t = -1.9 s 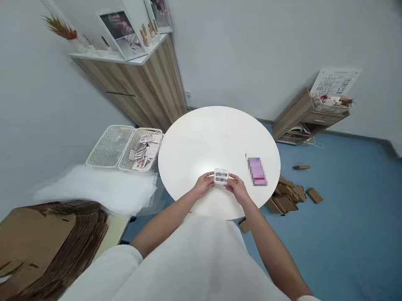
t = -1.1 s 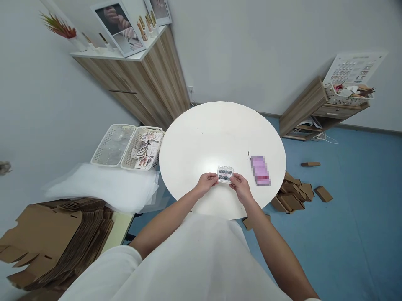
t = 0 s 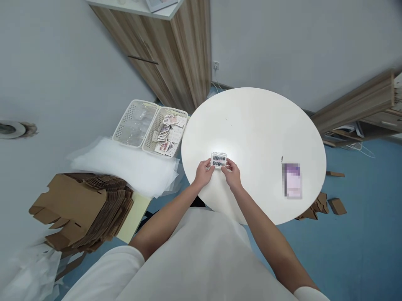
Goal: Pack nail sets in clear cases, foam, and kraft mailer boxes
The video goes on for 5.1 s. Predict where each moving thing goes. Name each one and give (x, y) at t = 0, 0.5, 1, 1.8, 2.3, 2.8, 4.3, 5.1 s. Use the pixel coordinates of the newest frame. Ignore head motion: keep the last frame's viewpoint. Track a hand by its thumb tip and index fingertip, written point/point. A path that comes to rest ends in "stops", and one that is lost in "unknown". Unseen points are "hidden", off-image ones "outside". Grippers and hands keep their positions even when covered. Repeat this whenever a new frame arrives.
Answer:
clear case of press-on nails: (219, 161) (193, 148) stops
white foam sheet: hidden hidden hidden hidden (153, 170) (153, 170) (153, 171) (156, 162)
left hand: (214, 167)/(212, 159) (190, 155)/(188, 147) (190, 157)/(188, 148) (184, 172)/(181, 164) (156, 188)/(153, 180) (153, 188)/(151, 179) (140, 178)/(145, 179) (143, 185)/(141, 178)
right hand: (223, 168)/(227, 160) (196, 155)/(199, 148) unknown

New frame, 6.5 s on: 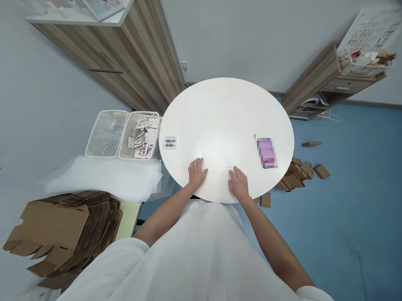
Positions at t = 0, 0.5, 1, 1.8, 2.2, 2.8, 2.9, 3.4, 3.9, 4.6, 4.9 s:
clear case of press-on nails: (170, 143) (170, 143) (170, 143) (191, 150) (222, 169) (220, 177) (219, 177) (218, 176) (216, 177) (218, 179) (215, 175)
left hand: (206, 170)/(203, 160) (207, 175)/(210, 167) (171, 157)/(163, 147) (187, 163)/(186, 151) (211, 180)/(216, 169) (210, 187)/(214, 177) (210, 186)/(213, 176) (210, 188)/(216, 176) (211, 184)/(215, 175) (212, 181)/(214, 180) (205, 171)/(206, 170)
right hand: (232, 180)/(231, 171) (229, 183)/(229, 177) (186, 161)/(187, 155) (199, 162)/(199, 151) (233, 183)/(228, 172) (229, 189)/(225, 180) (226, 189)/(225, 178) (222, 185)/(220, 177) (221, 183)/(220, 178) (226, 183)/(223, 180) (226, 174)/(225, 176)

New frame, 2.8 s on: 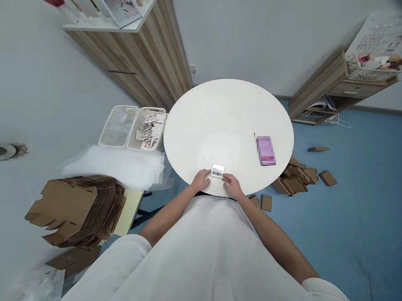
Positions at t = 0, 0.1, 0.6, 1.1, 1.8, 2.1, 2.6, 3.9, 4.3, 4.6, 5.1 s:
clear case of press-on nails: (217, 171) (217, 170) (216, 170) (214, 170) (216, 172) (214, 169) (217, 169) (216, 168) (212, 168) (212, 169) (208, 168)
left hand: (208, 179)/(213, 171) (208, 179)/(212, 169) (207, 180)/(214, 170) (209, 177)/(213, 168) (210, 173)/(212, 173) (204, 164)/(205, 163) (211, 174)/(217, 167) (211, 184)/(219, 171) (210, 181)/(215, 168) (208, 181)/(214, 171) (204, 176)/(196, 166)
right hand: (225, 183)/(222, 174) (223, 182)/(222, 172) (220, 179)/(218, 171) (219, 177)/(218, 172) (223, 176)/(220, 173) (224, 168)/(222, 170) (223, 166)/(222, 168) (228, 170)/(232, 168) (218, 168)/(216, 167) (219, 171)/(216, 166) (217, 173)/(215, 168)

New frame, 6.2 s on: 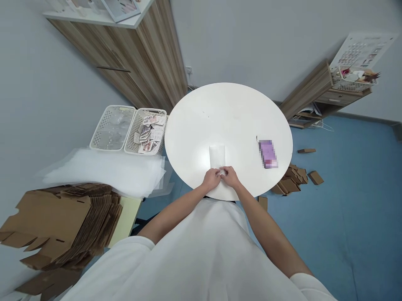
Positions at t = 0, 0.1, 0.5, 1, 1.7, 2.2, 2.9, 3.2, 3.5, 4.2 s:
clear case of press-on nails: (219, 173) (220, 174) (218, 173) (219, 174) (218, 174) (218, 163) (219, 163) (219, 162) (218, 162) (187, 146)
white foam sheet: (217, 161) (218, 162) (217, 163) (217, 162) (217, 165) (219, 163) (219, 162) (219, 162) (218, 162) (187, 145)
left hand: (219, 177)/(221, 175) (220, 180)/(223, 176) (215, 178)/(216, 169) (218, 182)/(220, 169) (215, 184)/(221, 171) (214, 166)/(212, 164) (212, 165)/(209, 165) (212, 168)/(208, 165) (215, 169)/(212, 164) (185, 156)/(180, 149)
right hand: (222, 176)/(221, 170) (224, 174)/(221, 169) (222, 172)/(222, 167) (223, 174)/(218, 167) (221, 183)/(218, 169) (224, 160)/(223, 166) (227, 161)/(228, 165) (227, 171)/(226, 164) (225, 172)/(223, 164) (190, 156)/(192, 148)

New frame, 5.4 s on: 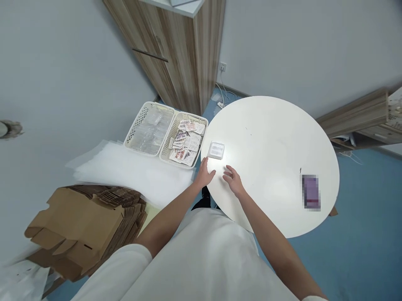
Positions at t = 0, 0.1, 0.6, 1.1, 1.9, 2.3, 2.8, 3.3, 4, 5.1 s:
kraft mailer box blank: (77, 227) (77, 227) (77, 227) (77, 227) (85, 226) (88, 223) (80, 225) (79, 229) (109, 220) (265, 188)
left hand: (215, 172)/(208, 158) (214, 177)/(209, 163) (208, 202)/(204, 193) (172, 222)/(168, 212) (108, 247)/(96, 242) (112, 248)/(101, 241) (103, 248)/(111, 243) (87, 254)/(95, 246) (122, 249)/(100, 239) (240, 194)/(239, 188)
right hand: (224, 176)/(227, 166) (228, 182)/(229, 173) (235, 198)/(232, 193) (197, 206)/(195, 200) (119, 217)/(106, 208) (118, 203)/(119, 202) (108, 205)/(111, 204) (116, 244)/(119, 233) (141, 200)/(141, 186) (290, 209)/(294, 199)

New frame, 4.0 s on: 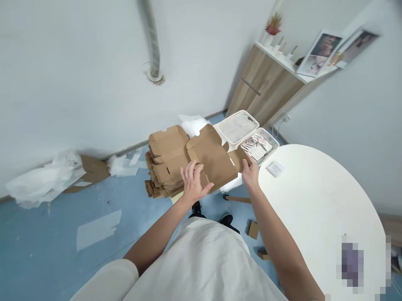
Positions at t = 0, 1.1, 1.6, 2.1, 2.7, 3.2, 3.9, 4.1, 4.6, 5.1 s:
kraft mailer box blank: (213, 159) (310, 224) (308, 223) (305, 220) (304, 216) (298, 212) (297, 212) (294, 211) (294, 212) (298, 216)
left hand: (212, 181)/(203, 166) (287, 212)/(286, 208) (285, 239)/(293, 224) (284, 227)/(299, 210) (287, 223)/(300, 211) (274, 209)/(272, 195) (286, 210)/(282, 205) (280, 208)/(277, 203) (275, 207)/(273, 209) (281, 220)/(287, 201)
right hand: (245, 159)/(243, 153) (331, 259)/(335, 255) (330, 234)/(331, 228) (323, 230)/(317, 221) (300, 241)/(315, 225) (297, 237)/(308, 223) (290, 234)/(304, 220) (288, 235)/(302, 219) (285, 235)/(300, 219) (284, 238)/(300, 222)

